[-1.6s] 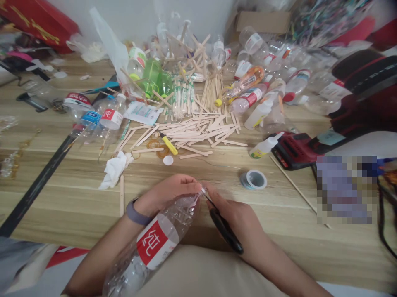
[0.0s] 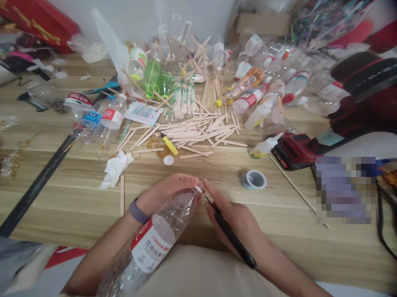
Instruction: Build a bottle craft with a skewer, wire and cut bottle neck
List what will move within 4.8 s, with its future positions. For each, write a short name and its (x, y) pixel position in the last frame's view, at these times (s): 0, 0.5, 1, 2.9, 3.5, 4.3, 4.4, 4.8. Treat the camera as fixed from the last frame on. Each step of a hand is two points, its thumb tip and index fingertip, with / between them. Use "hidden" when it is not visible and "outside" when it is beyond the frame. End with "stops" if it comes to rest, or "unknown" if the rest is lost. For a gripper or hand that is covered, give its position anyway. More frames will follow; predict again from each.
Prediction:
clear plastic bottle with red and white label: (153, 245) (151, 247) (154, 244) (155, 250) (156, 250) (152, 259) (154, 260) (162, 241)
black-handled scissors: (228, 230) (224, 228) (225, 229) (221, 229) (231, 231) (226, 238) (227, 237) (237, 231)
small white plastic neck ring: (199, 189) (200, 190) (204, 188) (209, 199) (210, 197) (210, 197) (211, 197) (211, 182)
left hand: (199, 180)/(200, 193) (203, 182)/(206, 194) (204, 184)/(205, 202) (209, 195)/(209, 206) (209, 194)/(212, 206) (211, 197)/(209, 212) (211, 196)/(211, 212) (208, 195)/(213, 191)
right hand: (213, 207)/(204, 178) (212, 205)/(199, 180) (221, 209)/(201, 189) (219, 203)/(213, 209) (223, 203)/(216, 210) (227, 205)/(218, 213) (229, 204)/(218, 211) (228, 194)/(216, 186)

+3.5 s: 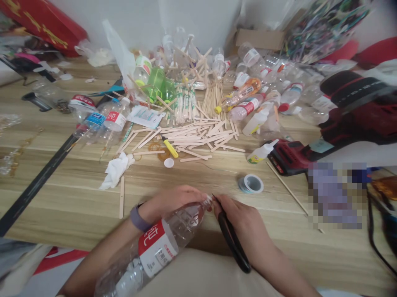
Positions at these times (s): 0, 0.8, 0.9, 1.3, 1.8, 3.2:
clear plastic bottle with red and white label: (155, 251) (152, 259) (154, 259) (162, 241) (167, 243) (136, 163)
black-handled scissors: (229, 233) (224, 239) (225, 238) (235, 232) (224, 220) (242, 214)
small white plastic neck ring: (208, 199) (209, 199) (210, 198) (210, 184) (213, 188) (210, 201)
left hand: (208, 196)/(210, 208) (210, 199)/(208, 214) (211, 197)/(209, 213) (208, 196)/(212, 193) (219, 201)/(213, 195) (134, 133)/(117, 110)
right hand: (221, 205)/(214, 212) (226, 206)/(217, 214) (227, 206)/(217, 212) (226, 196)/(215, 188) (232, 195)/(218, 192) (211, 196)/(216, 203)

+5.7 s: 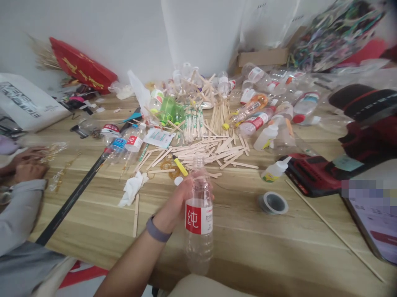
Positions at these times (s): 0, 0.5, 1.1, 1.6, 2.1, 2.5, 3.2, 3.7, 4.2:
clear plastic bottle with red and white label: (199, 219) (198, 216) (198, 208) (198, 209) (196, 212) (197, 211) (195, 214) (196, 215) (198, 216)
black-handled scissors: hidden hidden (262, 210) (240, 227) (235, 225) (241, 202) (231, 214) (245, 208) (243, 220)
left hand: (194, 179)/(205, 175) (193, 179)/(207, 179) (196, 186)/(207, 177) (196, 184)/(206, 174) (201, 194)/(204, 176) (207, 199)/(201, 175) (208, 196)/(201, 176) (211, 198)/(202, 176) (215, 199)/(206, 178)

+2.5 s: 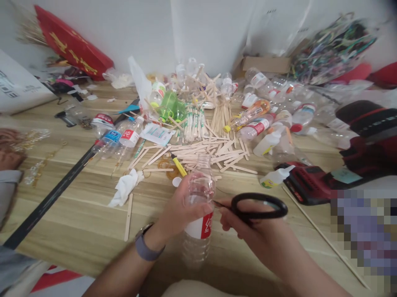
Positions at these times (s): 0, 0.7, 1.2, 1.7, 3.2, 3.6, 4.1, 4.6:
black-handled scissors: (248, 210) (234, 221) (249, 216) (248, 229) (248, 229) (248, 225) (243, 220) (245, 216)
left hand: (212, 206)/(203, 178) (212, 202)/(202, 179) (216, 205)/(203, 178) (219, 205)/(208, 181) (216, 198)/(205, 178) (213, 193)/(204, 177) stops

